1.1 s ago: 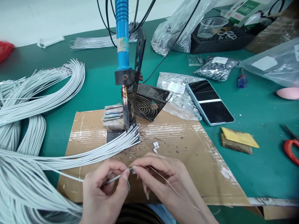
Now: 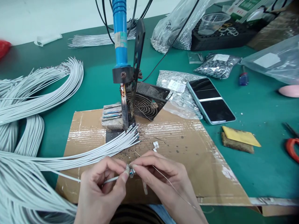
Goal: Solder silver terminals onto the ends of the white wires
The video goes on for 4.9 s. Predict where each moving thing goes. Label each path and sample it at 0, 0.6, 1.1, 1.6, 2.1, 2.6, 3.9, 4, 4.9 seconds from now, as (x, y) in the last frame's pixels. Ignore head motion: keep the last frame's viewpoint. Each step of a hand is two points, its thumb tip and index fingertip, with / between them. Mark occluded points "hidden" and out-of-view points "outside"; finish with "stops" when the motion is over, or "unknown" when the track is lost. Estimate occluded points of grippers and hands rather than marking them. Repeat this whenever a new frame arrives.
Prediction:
white wire (first): (78, 180) (81, 178) (82, 171) (84, 166) (85, 163) (85, 161) (83, 154) stops
thin solder wire: (167, 180) (164, 170) (147, 153) (149, 154) (153, 155) (152, 154) (152, 150) stops
silver terminal (first): (132, 170) (133, 163) (129, 149) (128, 143) (129, 139) (128, 136) (128, 132) stops
left hand: (130, 175)/(126, 179) (129, 165)/(125, 171) (124, 151)/(122, 156) (123, 145)/(121, 150) (125, 144)/(123, 148) (123, 140)/(122, 144) (125, 134)/(123, 137) stops
right hand: (132, 166)/(128, 171) (151, 158)/(138, 150) (150, 153)/(150, 164) (146, 147)/(146, 156) (140, 147)/(144, 158) (139, 140)/(142, 151) (138, 135)/(142, 148) stops

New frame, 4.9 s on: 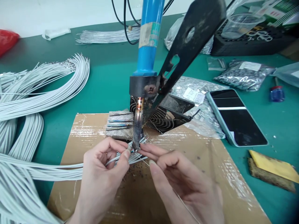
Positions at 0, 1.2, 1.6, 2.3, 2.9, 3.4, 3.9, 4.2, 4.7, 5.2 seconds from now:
white wire (first): (80, 179) (80, 179) (80, 179) (81, 179) (81, 180) (80, 179) (79, 180) (79, 183) (83, 213) (105, 188)
thin solder wire: (169, 184) (170, 185) (170, 185) (170, 186) (169, 187) (171, 188) (168, 189) (168, 193) (254, 193) (252, 221)
silver terminal (first): (136, 151) (137, 151) (137, 151) (137, 151) (136, 151) (137, 151) (137, 153) (135, 153) (146, 212) (146, 179)
left hand: (133, 152)/(130, 157) (131, 151)/(130, 158) (132, 153)/(130, 159) (132, 153)/(130, 158) (132, 153)/(131, 159) (131, 154)/(132, 162) (131, 155)/(131, 161) (131, 156)/(130, 163) (136, 206)/(135, 221) (90, 184)/(95, 180)
right hand: (150, 158)/(154, 175) (147, 159)/(153, 176) (146, 160)/(151, 175) (145, 159)/(150, 173) (144, 160)/(150, 174) (144, 161)/(149, 173) (144, 161)/(148, 173) (142, 163)/(146, 176) (286, 183)/(231, 173) (208, 172)/(189, 171)

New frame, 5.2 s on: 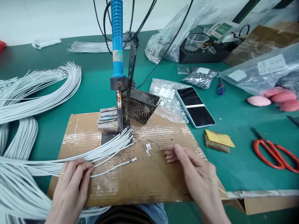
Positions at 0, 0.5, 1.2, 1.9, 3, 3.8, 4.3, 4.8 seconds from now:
white wire (second): (96, 166) (84, 186) (80, 185) (83, 184) (88, 185) (88, 187) (80, 192) (78, 194)
thin solder wire: (199, 169) (177, 169) (159, 177) (162, 181) (169, 183) (191, 178) outside hidden
red-handled scissors: (272, 151) (272, 151) (272, 151) (272, 151) (272, 151) (272, 151) (267, 150) (170, 205)
silver terminal (second): (149, 146) (149, 146) (130, 163) (132, 171) (136, 170) (163, 157) (173, 157) (173, 157)
left hand: (87, 172)/(91, 168) (130, 185)/(132, 193) (128, 162)/(128, 172) (133, 166)/(124, 181) (136, 170)/(132, 175) (139, 177)/(130, 178) (129, 174)/(130, 179) (127, 176)/(128, 182)
right hand: (174, 145)/(164, 149) (154, 148)/(152, 150) (131, 162)/(128, 161) (129, 171)/(131, 177) (137, 168)/(129, 168) (160, 154)/(154, 158) (262, 142)/(285, 160) (151, 191)/(173, 207)

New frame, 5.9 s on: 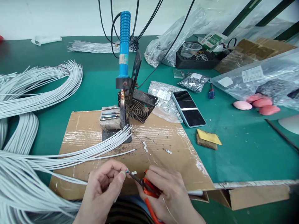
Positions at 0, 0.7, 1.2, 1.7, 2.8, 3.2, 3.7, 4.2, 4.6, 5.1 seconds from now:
white wire (second): (83, 182) (83, 183) (76, 184) (83, 178) (90, 179) (88, 178) (89, 180) (85, 175) (86, 174) (88, 175)
thin solder wire: (167, 207) (166, 209) hidden hidden (156, 182) (166, 173) (150, 171) (158, 166) (170, 170) (170, 173)
red-handled scissors: (149, 189) (147, 189) (197, 163) (247, 136) stops
silver terminal (third): (145, 149) (145, 149) (145, 149) (145, 149) (145, 149) (145, 149) (145, 149) (148, 152) (150, 154) (149, 155)
left hand: (133, 168)/(128, 176) (134, 170)/(129, 177) (116, 164)/(118, 171) (129, 158)/(124, 166) (139, 172)/(132, 176) (136, 167)/(129, 173) (136, 171)/(130, 176) (127, 155)/(125, 159) (130, 157)/(125, 160) (131, 158)/(126, 161)

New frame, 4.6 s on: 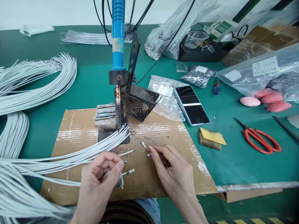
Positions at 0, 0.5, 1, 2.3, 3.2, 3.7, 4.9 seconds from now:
white wire (second): (77, 184) (78, 184) (80, 183) (79, 180) (78, 181) (79, 181) (83, 178)
thin solder wire: (170, 174) (170, 177) (157, 183) (162, 178) (163, 184) (162, 190) (163, 179)
silver terminal (third): (149, 156) (148, 157) (129, 168) (135, 166) (137, 171) (132, 170) (134, 171)
left hand: (126, 161)/(121, 165) (128, 162)/(122, 166) (128, 167)/(125, 172) (129, 169)/(124, 172) (126, 165)/(122, 173) (128, 167)/(123, 174) (132, 171)/(127, 177)
right hand: (150, 149)/(149, 152) (151, 157)/(152, 160) (129, 166)/(124, 169) (135, 162)/(131, 163) (138, 169)/(132, 166) (138, 172)/(132, 167) (135, 166)/(131, 165)

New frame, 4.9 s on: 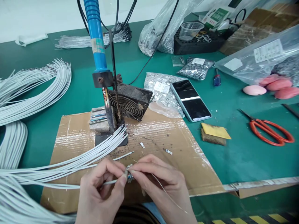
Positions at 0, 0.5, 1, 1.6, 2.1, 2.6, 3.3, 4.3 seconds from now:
white wire (second): (77, 187) (78, 184) (72, 178) (70, 173) stops
thin solder wire: (160, 184) (149, 164) (138, 161) (141, 155) stops
silver terminal (third): (130, 176) (128, 157) (116, 143) (116, 136) stops
left hand: (129, 176)/(124, 183) (123, 159)/(120, 165) (114, 142)/(112, 148) (113, 138)/(111, 141) (114, 134)/(110, 138) (112, 135)/(109, 139) stops
right hand: (132, 170)/(126, 170) (151, 155)/(142, 147) (129, 147)/(129, 154) (126, 140)/(129, 150) (126, 138)/(128, 148) stops

